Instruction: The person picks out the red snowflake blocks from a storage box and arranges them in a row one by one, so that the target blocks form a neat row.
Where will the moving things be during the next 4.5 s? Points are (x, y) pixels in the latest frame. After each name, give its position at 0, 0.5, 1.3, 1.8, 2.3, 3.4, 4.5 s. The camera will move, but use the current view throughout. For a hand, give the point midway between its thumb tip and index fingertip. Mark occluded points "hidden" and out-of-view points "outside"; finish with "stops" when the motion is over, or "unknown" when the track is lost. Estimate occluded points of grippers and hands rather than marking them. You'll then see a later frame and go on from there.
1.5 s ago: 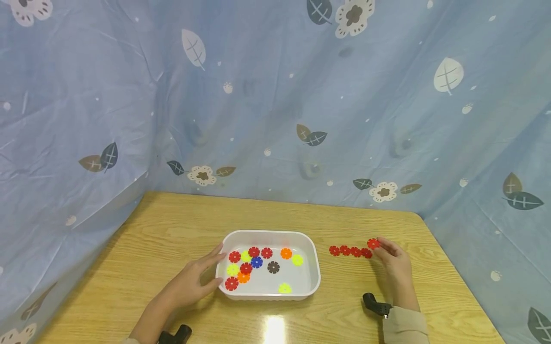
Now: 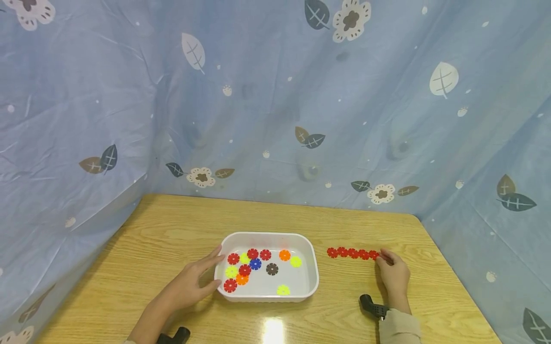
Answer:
right hand: (384, 255) (380, 246) (316, 239) (272, 244) (264, 248) (261, 259) (259, 261)

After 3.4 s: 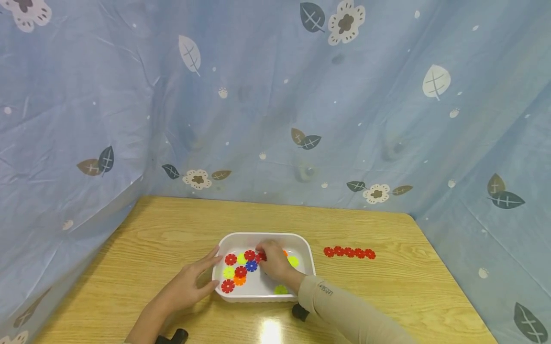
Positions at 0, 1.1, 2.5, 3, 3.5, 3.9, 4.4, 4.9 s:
red snowflake block: (261, 256) (262, 256) (296, 244) (329, 249) (332, 259) (332, 264) stops
right hand: (258, 259) (257, 262) (297, 246) (332, 248) (334, 260) (335, 266) (336, 266) (338, 257)

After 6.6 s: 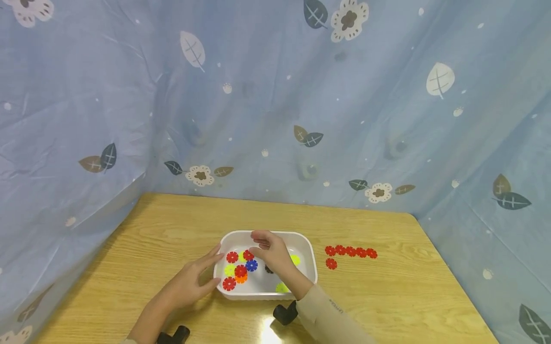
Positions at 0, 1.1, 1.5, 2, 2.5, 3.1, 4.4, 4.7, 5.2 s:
red snowflake block: (248, 255) (248, 253) (250, 252) (250, 253) (251, 247) (261, 241) (341, 252) (345, 256) (343, 262)
right hand: (251, 242) (247, 253) (247, 256) (248, 256) (250, 249) (263, 243) (343, 254) (349, 258) (348, 263)

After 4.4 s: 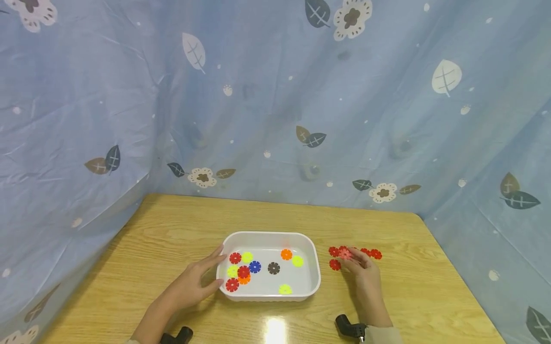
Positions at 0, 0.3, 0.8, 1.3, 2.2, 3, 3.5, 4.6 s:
right hand: (348, 255) (353, 260) (353, 264) (355, 261) (322, 250) (254, 251) (242, 265) (243, 275)

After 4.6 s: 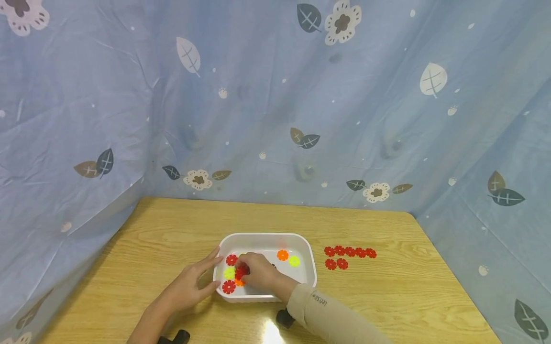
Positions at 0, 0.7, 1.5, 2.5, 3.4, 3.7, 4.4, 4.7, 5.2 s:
red snowflake block: (242, 271) (244, 265) (275, 244) (349, 248) (354, 262) stops
right hand: (240, 277) (244, 267) (278, 246) (353, 249) (361, 263) (361, 262) (349, 249) (326, 247) (266, 252)

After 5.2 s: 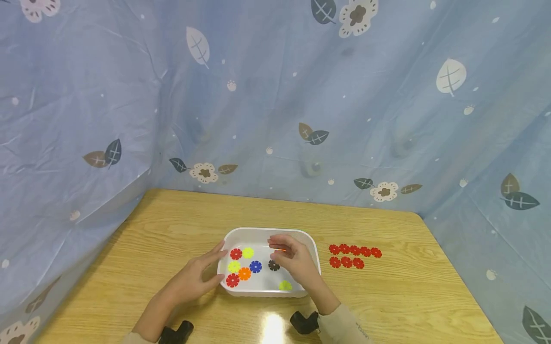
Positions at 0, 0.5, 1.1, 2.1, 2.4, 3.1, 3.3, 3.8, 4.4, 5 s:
red snowflake block: (232, 280) (232, 280) (232, 280) (234, 276) (236, 271) (280, 245) (297, 241) (338, 246) (369, 255) (370, 263)
right hand: (271, 249) (235, 268) (232, 282) (233, 281) (237, 273) (282, 246) (299, 242) (342, 247) (373, 256) (377, 264)

